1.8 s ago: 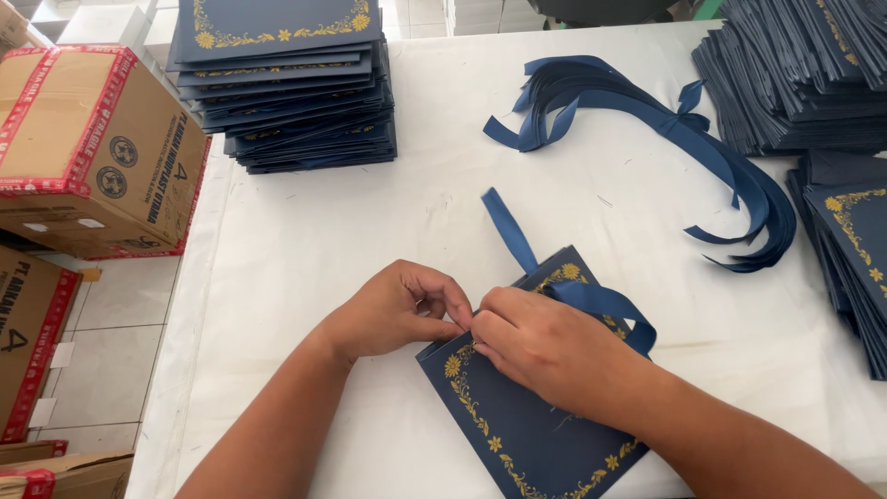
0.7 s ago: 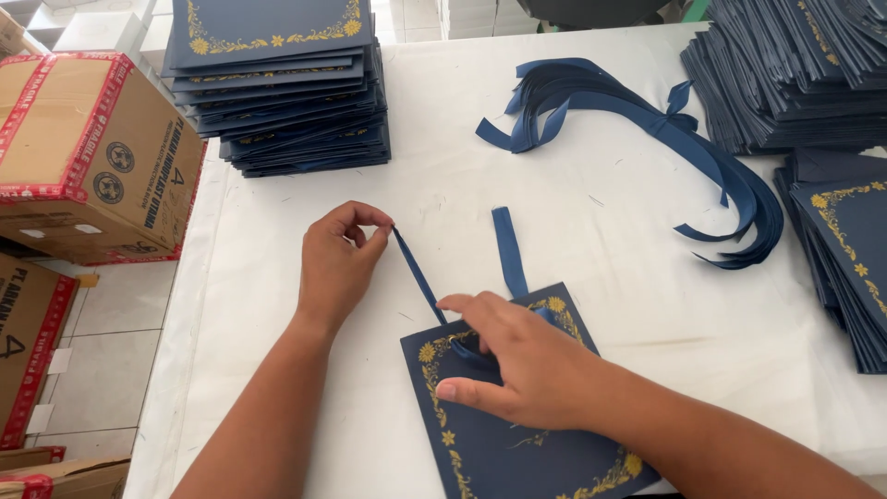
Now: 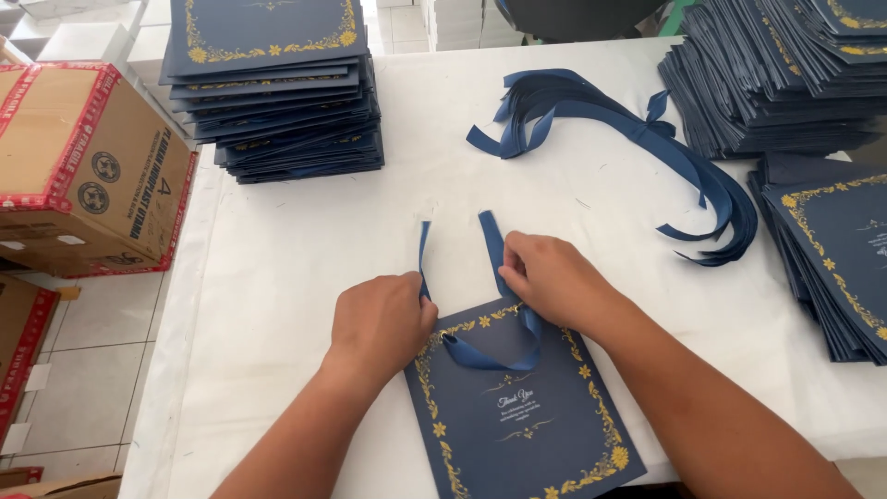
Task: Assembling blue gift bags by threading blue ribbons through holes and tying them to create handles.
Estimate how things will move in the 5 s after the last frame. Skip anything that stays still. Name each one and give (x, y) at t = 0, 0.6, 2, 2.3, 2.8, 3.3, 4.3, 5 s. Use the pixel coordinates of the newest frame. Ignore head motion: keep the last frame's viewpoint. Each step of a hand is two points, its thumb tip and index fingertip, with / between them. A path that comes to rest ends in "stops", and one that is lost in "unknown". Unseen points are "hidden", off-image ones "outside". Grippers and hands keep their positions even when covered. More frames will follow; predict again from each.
navy gift bag with gold border: (518, 405) (484, 419) (486, 407) stops
blue satin ribbon: (492, 360) (467, 337) (462, 322) (464, 324) (460, 284) (461, 282) (467, 267) (467, 267)
left hand: (416, 298)/(405, 309) (400, 268)/(387, 279) (442, 228)/(414, 212) (429, 198)/(429, 196) (448, 204)/(458, 205) (455, 206)/(460, 211) (442, 218)/(450, 203) (445, 211)/(455, 190)
right hand: (503, 272)/(513, 278) (507, 246)/(519, 263) (492, 218)/(506, 223) (473, 215)/(475, 195) (459, 205)/(461, 216) (461, 205)/(474, 206) (456, 212)/(454, 213) (449, 222)/(450, 224)

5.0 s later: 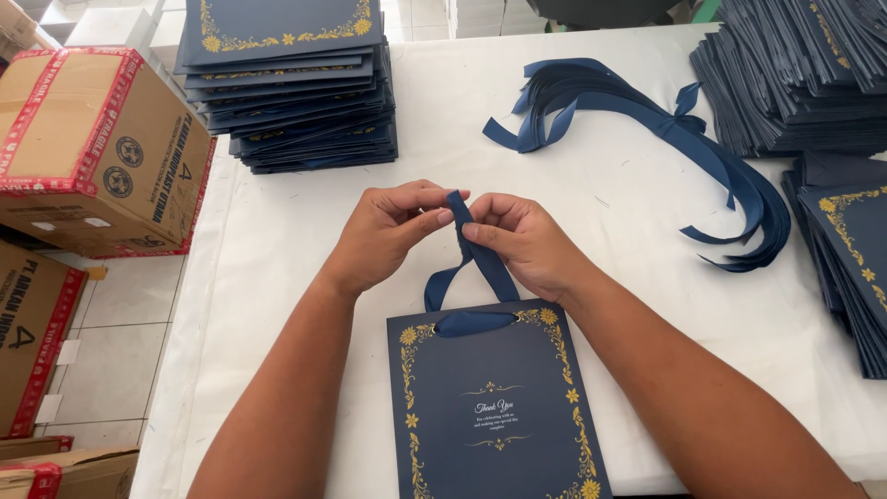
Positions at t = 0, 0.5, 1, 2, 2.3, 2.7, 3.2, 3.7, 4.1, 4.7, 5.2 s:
navy gift bag with gold border: (493, 408) (493, 408) (493, 408) (488, 403) (487, 402) (485, 388) (480, 380) stops
blue satin ribbon: (480, 269) (479, 269) (474, 267) (458, 268) (451, 266) (448, 256) (449, 248) (449, 241) (454, 244) (464, 251) (463, 249)
left hand: (459, 212)/(469, 190) (463, 238)/(470, 206) (467, 239)/(471, 207) (473, 199)/(473, 199) (455, 189)/(452, 187) (429, 180)/(434, 175) (438, 176)/(441, 169) (431, 178)/(438, 164) (444, 189)/(452, 170) (464, 209)/(467, 183) (469, 219)/(465, 180)
right hand: (463, 222)/(464, 224) (463, 227)/(461, 224) (462, 231)/(461, 222) (448, 234)/(477, 243) (455, 242)/(459, 241) (454, 249)/(447, 240) (435, 236)/(452, 214) (459, 215)/(455, 215) (452, 220)/(450, 213) (456, 216)/(451, 216) (456, 210)/(455, 215)

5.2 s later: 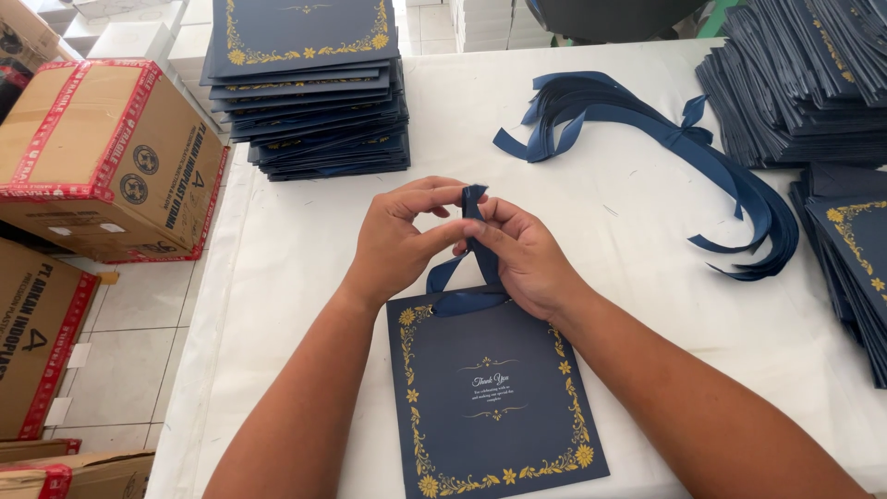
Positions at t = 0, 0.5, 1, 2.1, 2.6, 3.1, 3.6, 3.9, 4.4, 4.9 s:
blue satin ribbon: (477, 254) (476, 254) (479, 255) (481, 266) (475, 278) (474, 262) (468, 258) (458, 251) stops
left hand: (483, 225)/(479, 186) (484, 205)/(491, 205) (493, 216)/(497, 216) (475, 242)/(484, 215) (487, 265)/(492, 237) (479, 225)/(478, 217) (475, 197)/(474, 195) (461, 187)/(460, 191) (471, 192)/(468, 193) (466, 185)/(466, 188)
right hand: (470, 216)/(469, 221) (472, 219)/(464, 218) (464, 228)/(468, 225) (472, 236)/(471, 238) (472, 252)/(474, 252) (472, 232)/(467, 229) (464, 238)/(475, 222) (457, 251)/(487, 230) (462, 236)/(473, 241) (451, 239)/(466, 238)

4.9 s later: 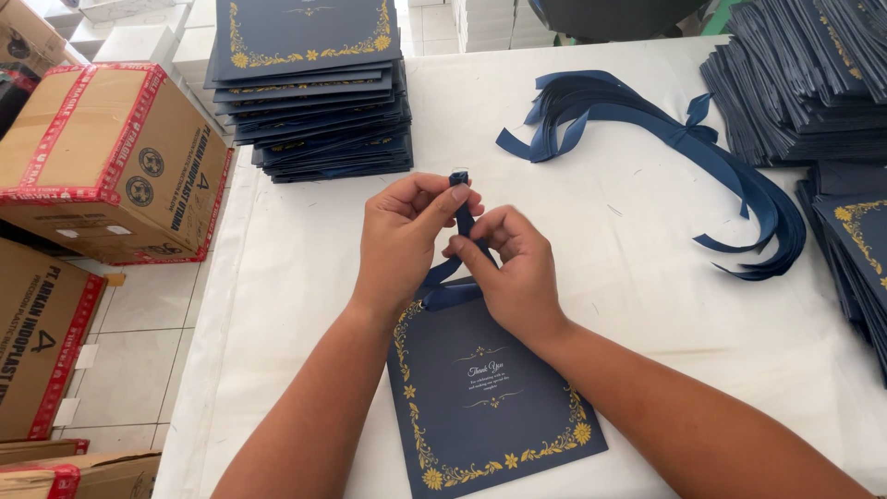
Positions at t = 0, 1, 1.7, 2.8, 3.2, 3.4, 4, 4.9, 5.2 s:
navy gift bag with gold border: (486, 371) (512, 317) (505, 315) (514, 338) (520, 339) (515, 343) (512, 348) (520, 345) (515, 352)
blue satin ribbon: (456, 256) (468, 209) (465, 228) (473, 243) (480, 242) (486, 242) (478, 252) (489, 243) (483, 254)
left hand: (468, 186)/(468, 189) (401, 163)/(396, 177) (452, 233)/(432, 183) (467, 223)/(448, 159) (475, 230)/(463, 164) (472, 231)/(464, 163) (448, 217)/(453, 163) (494, 226)/(494, 207) (485, 231)/(484, 225)
right hand: (453, 240)/(468, 239) (468, 226)/(467, 215) (468, 227)/(464, 225) (476, 235)/(471, 234) (474, 228)/(480, 232) (470, 236)/(497, 225) (475, 235)/(481, 232) (502, 215)/(506, 217) (492, 230)/(499, 230)

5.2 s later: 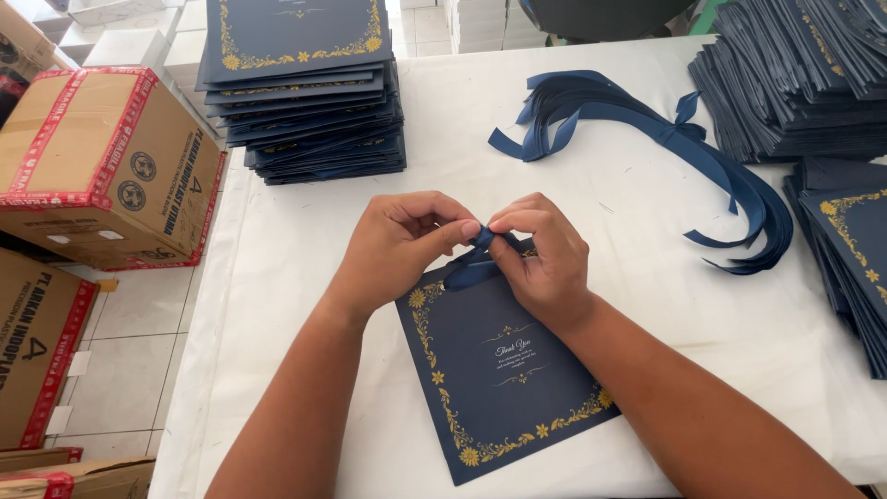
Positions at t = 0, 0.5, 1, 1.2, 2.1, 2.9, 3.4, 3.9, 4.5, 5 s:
navy gift bag with gold border: (510, 348) (514, 349) (518, 348) (511, 348) (524, 353) (528, 359) (507, 354) (511, 350) (509, 353) (635, 352)
blue satin ribbon: (477, 252) (473, 251) (476, 254) (476, 253) (482, 262) (485, 268) (488, 258) (492, 252) (484, 241) (764, 246)
left hand: (478, 229)/(478, 223) (470, 207)/(469, 212) (462, 203)/(465, 209) (472, 210)/(471, 215) (463, 203)/(465, 210) (467, 204)/(471, 202) (494, 226)/(500, 251) (494, 229)/(504, 245) (499, 249)/(482, 209) (545, 362)/(531, 353)
right hand: (485, 228)/(492, 227) (485, 215)/(484, 214) (487, 214)/(480, 212) (480, 217)/(471, 221) (482, 213)/(473, 225) (488, 213)/(474, 222) (474, 225)/(480, 219) (499, 218)/(504, 215) (500, 198)/(509, 194) outside

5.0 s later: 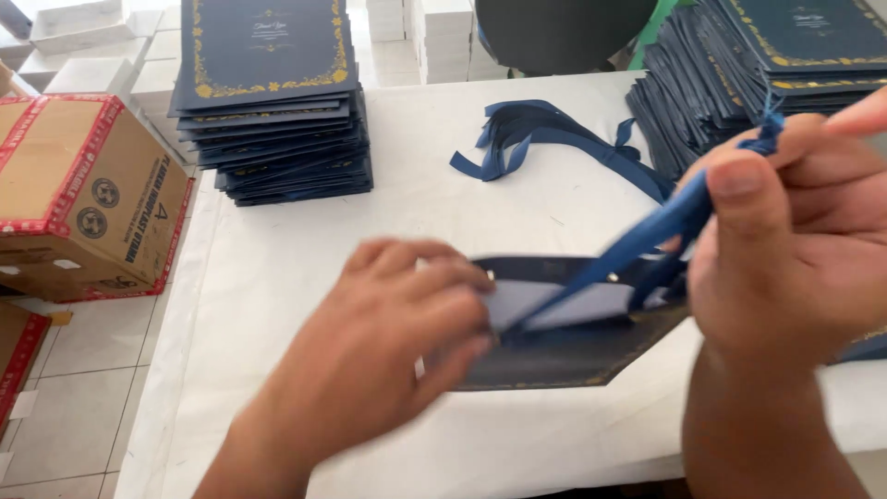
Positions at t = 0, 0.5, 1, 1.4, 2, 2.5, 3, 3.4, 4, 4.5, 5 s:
navy gift bag with gold border: (554, 326) (579, 400) (580, 377) (549, 370) (540, 403) (516, 384) (478, 346) stops
blue satin ribbon: (651, 236) (561, 426) (549, 413) (536, 354) hidden hidden hidden hidden hidden hidden hidden
blue satin ribbon: hidden hidden hidden hidden hidden hidden (750, 131) (726, 302) (528, 322) (560, 356) (559, 355)
left hand: (486, 344)/(475, 337) (512, 486)/(508, 484) (514, 466)/(504, 470) (466, 383)/(474, 376) (457, 282)/(441, 249) (541, 391)/(553, 319) (495, 343)/(509, 277) (535, 363)/(508, 235) (507, 320)/(469, 236) (477, 266)/(454, 222) (469, 258)/(465, 242)
right hand: (738, 156)/(736, 168) outside/(583, 433) outside/(623, 427) (670, 399)/(688, 204) outside/(502, 451) (627, 181)/(653, 169) (853, 103)/(841, 110) (550, 309)/(549, 317) (481, 247)/(474, 243) (466, 292)/(463, 227) (477, 254)/(474, 252)

